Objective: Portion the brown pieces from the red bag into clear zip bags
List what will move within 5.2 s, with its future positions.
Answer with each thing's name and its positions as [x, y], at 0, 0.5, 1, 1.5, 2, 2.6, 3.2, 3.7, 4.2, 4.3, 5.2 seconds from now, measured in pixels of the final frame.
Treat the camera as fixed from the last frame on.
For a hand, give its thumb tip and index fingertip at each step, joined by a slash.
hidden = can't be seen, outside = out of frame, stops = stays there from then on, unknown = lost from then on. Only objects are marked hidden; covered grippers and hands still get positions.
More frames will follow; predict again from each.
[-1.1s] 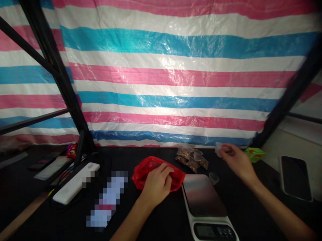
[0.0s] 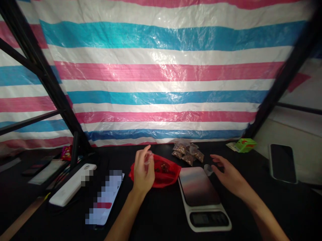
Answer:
red plastic bag: [158, 171] [158, 171] [157, 170] [164, 170] [164, 169] [163, 168] [166, 167] [166, 167] [166, 167] [166, 167] [164, 158]
clear zip bag: [148, 159] [157, 168] [140, 159] hidden hidden hidden [153, 159] [157, 163] [155, 162] [152, 161] [152, 166]
small clear plastic cup: [208, 170] [207, 165] [168, 166] [168, 168] [169, 165] [167, 166] [163, 160] [159, 161] [162, 157] [167, 163] [173, 155]
left hand: [151, 157]/[151, 147] [159, 165]/[162, 167] [146, 156]/[138, 150] [161, 172]/[160, 156] [161, 168]/[157, 155] [157, 163]/[153, 156] [157, 160]/[154, 147] [161, 165]/[159, 150] [160, 161]/[157, 150] [157, 159]/[154, 149] [158, 162]/[156, 153]
right hand: [210, 163]/[209, 157] [208, 168]/[207, 160] [172, 169]/[164, 166] [174, 169]/[164, 166] [174, 169]/[166, 165] [169, 170]/[164, 165] [164, 164]/[160, 158] [164, 165]/[153, 160] [168, 162]/[159, 154] [171, 164]/[162, 158] [172, 155]/[169, 152]

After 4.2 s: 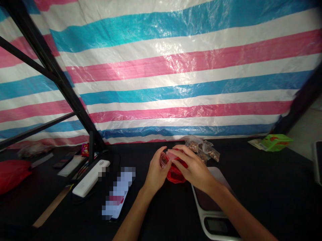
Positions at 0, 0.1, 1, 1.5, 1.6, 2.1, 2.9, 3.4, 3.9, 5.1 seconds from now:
red plastic bag: [176, 168] [176, 168] [173, 157] [169, 158] [170, 157] [170, 159] [173, 160] [173, 162] [171, 160] [172, 159]
clear zip bag: [164, 161] [161, 160] [161, 164] [161, 167] [161, 167] [160, 167] [161, 164] [161, 163] [160, 161] hidden
small clear plastic cup: [171, 155] [177, 162] [184, 153] [179, 158] [180, 158] [176, 162] [180, 164] [180, 164] [178, 163] [175, 165]
left hand: [170, 159]/[166, 147] [166, 157]/[163, 147] [168, 160]/[165, 151] [170, 163]/[157, 148] [168, 163]/[157, 149] [165, 157]/[153, 150] [164, 161]/[161, 150] [170, 159]/[163, 151] [170, 160]/[164, 151] [171, 163]/[167, 155]
right hand: [177, 160]/[168, 152] [181, 163]/[171, 156] [183, 153]/[179, 150] [179, 159]/[176, 155] [184, 159]/[177, 153] [183, 165]/[171, 160] [183, 167]/[178, 162] [182, 167]/[177, 162] [181, 166]/[176, 161] [175, 168]/[172, 164]

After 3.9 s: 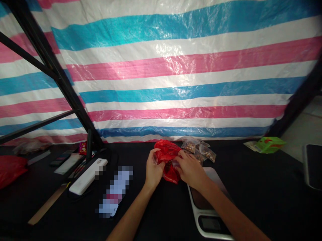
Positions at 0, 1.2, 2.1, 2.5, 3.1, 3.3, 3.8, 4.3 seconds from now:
clear zip bag: [157, 161] hidden hidden hidden hidden [157, 169] [160, 178] [160, 173]
small clear plastic cup: [175, 163] [172, 165] [171, 168] [173, 165] [169, 159] [168, 159] [176, 163] [174, 163]
left hand: [167, 160]/[161, 151] [168, 162]/[164, 155] [164, 158]/[162, 154] [159, 157]/[158, 152] unknown
right hand: [177, 166]/[173, 161] [172, 167]/[169, 164] [171, 170]/[164, 166] [173, 166]/[168, 161] [174, 158]/[166, 156] [173, 160]/[166, 158] [180, 168]/[176, 165] [177, 166]/[174, 164]

